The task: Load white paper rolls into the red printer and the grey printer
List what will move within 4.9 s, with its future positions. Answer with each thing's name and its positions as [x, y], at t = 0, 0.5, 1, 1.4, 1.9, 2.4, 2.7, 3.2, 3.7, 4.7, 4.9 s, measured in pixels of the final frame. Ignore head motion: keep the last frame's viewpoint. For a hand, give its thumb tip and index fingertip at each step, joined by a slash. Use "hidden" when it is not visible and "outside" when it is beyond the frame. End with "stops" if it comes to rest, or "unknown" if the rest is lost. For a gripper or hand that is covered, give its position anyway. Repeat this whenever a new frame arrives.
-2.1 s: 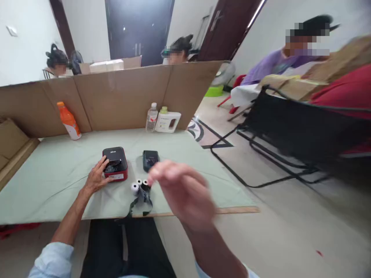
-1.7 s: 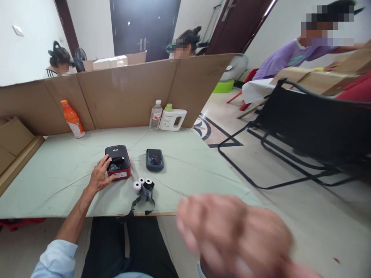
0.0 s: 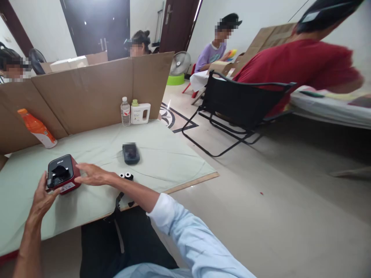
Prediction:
small grey printer: [131, 153] [130, 154] [105, 163] [104, 165] [105, 164] [106, 163] stops
left hand: [62, 183]/[47, 169] [120, 163]/[122, 154] unknown
right hand: [74, 180]/[74, 170] [135, 152]/[135, 153] [111, 161]/[113, 165] [113, 166]/[112, 164] [111, 169]/[111, 163] [111, 165]/[112, 162] [112, 165]/[112, 162] [111, 164]/[111, 159] [111, 164]/[108, 161] [109, 158]/[108, 162] [110, 158]/[108, 162]

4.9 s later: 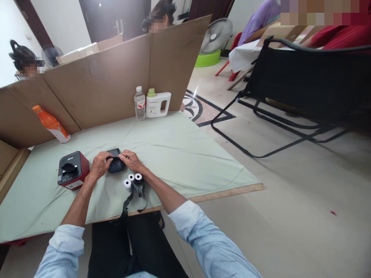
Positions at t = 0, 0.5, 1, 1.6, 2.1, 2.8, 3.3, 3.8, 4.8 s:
left hand: [111, 159]/[115, 158] [115, 161]/[117, 158] [115, 167]/[117, 162] [116, 170]/[112, 158] [112, 172]/[110, 162] [109, 160]/[108, 153] [109, 160]/[107, 153] [107, 160]/[108, 151] [105, 160]/[108, 153]
right hand: [118, 157]/[117, 160] [117, 157]/[117, 160] [118, 164]/[116, 161] [121, 168]/[118, 163] [123, 169]/[119, 162] [122, 170]/[119, 157] [123, 170]/[120, 157] [122, 170]/[120, 157] [117, 160]/[114, 160]

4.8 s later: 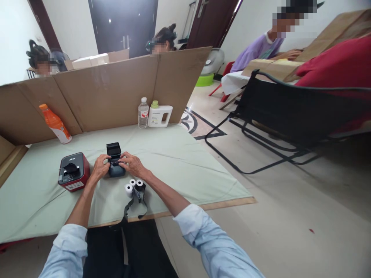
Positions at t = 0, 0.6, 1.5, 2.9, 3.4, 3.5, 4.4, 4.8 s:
white paper roll with long black tail: [129, 189] [129, 189] hidden [113, 184] [114, 185] [115, 185] stops
small white paper roll: [133, 183] [133, 183] [133, 183] [133, 183] [129, 182] [127, 182] [116, 156] [115, 156]
thin black-wrapped paper roll: [115, 160] [124, 151] [155, 186] [143, 185] stops
left hand: [107, 163]/[110, 156] [121, 153]/[123, 154] [150, 184]/[153, 184] [113, 189]/[118, 185] [126, 185]/[132, 181] [126, 185]/[131, 183] [111, 160]/[115, 155] [109, 160]/[113, 154]
right hand: [119, 164]/[116, 163] [128, 147]/[128, 151] [159, 188]/[153, 183] [147, 189]/[145, 183] [139, 184]/[137, 177] [138, 183]/[136, 176] [120, 163]/[118, 162] [120, 165]/[116, 164]

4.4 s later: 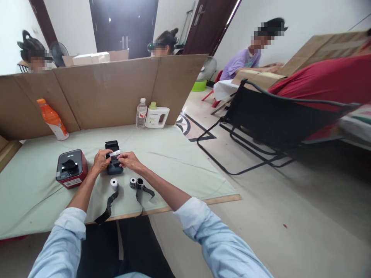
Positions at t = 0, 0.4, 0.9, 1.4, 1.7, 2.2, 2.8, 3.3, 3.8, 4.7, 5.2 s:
small grey printer: [114, 164] [114, 164] [114, 164] [114, 164] [114, 164] [114, 164] [114, 164] [114, 161] [114, 161] [115, 162] [130, 152]
left hand: [109, 158]/[113, 153] [107, 158]/[111, 152] [107, 158]/[112, 153] [113, 155]/[114, 153] [114, 155]/[114, 154] [112, 154]/[113, 154] [112, 157]/[115, 155] [108, 151]/[107, 139] [109, 168]/[113, 156] [113, 174]/[112, 157] [126, 165]/[127, 147]
right hand: [119, 161]/[117, 160] [118, 163]/[114, 161] [118, 163]/[114, 162] [117, 165]/[113, 163] [117, 164]/[113, 162] [117, 163]/[114, 162] [118, 163]/[114, 163] [121, 168]/[114, 166] [122, 171]/[115, 166] [122, 168]/[118, 160] [135, 159]/[133, 157]

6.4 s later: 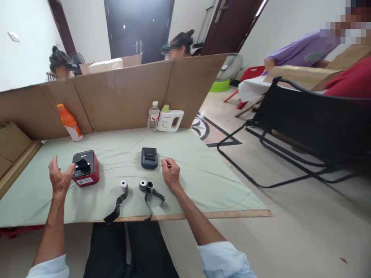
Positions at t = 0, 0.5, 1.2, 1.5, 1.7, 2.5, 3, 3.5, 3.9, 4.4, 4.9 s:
red printer with black lid: [86, 168] [83, 170] [114, 164] stops
left hand: [75, 163]/[58, 153] [84, 171]/[80, 166] [115, 168]/[112, 157] [110, 166]/[108, 157] [111, 166]/[110, 156] [110, 173]/[108, 161] [110, 173]/[109, 167] [109, 172]/[110, 168] [109, 172]/[110, 167] [109, 169]/[109, 162] [109, 159]/[111, 150]
right hand: [162, 159]/[160, 164] [89, 178]/[87, 167] [123, 170]/[119, 162] [125, 170]/[120, 160] [124, 170]/[122, 160] [126, 172]/[124, 160] [126, 172]/[124, 159] [126, 172]/[125, 159] [126, 172]/[125, 155] [128, 173]/[124, 158] [117, 171]/[115, 163]

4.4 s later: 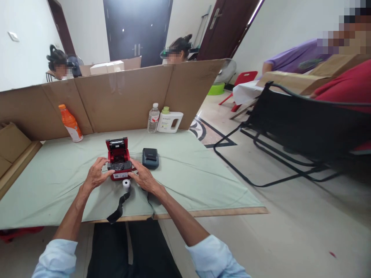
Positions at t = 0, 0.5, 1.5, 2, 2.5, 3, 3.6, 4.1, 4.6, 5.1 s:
white paper roll with long black tail: [126, 185] [126, 185] [126, 185] [126, 185] [126, 185] [124, 182] [121, 180] [118, 185] [116, 185] [116, 180]
black-wrapped white paper roll: hidden [117, 158] [118, 151] [153, 159] [177, 180] [163, 184] [145, 183] stops
left hand: [112, 170]/[112, 162] [111, 160]/[113, 151] [117, 157]/[119, 156] [147, 157]/[149, 161] [166, 180]/[167, 181] [142, 185]/[150, 178] [124, 182]/[130, 177] [113, 189]/[117, 182] [113, 189]/[116, 182] [112, 183]/[112, 174]
right hand: [130, 173]/[127, 158] [120, 171]/[118, 163] [120, 142]/[121, 145] [177, 153]/[174, 160] [171, 183]/[169, 172] [163, 189]/[157, 182] [143, 187]/[141, 181] [144, 185]/[144, 177] [127, 190]/[125, 175] [119, 190]/[114, 179]

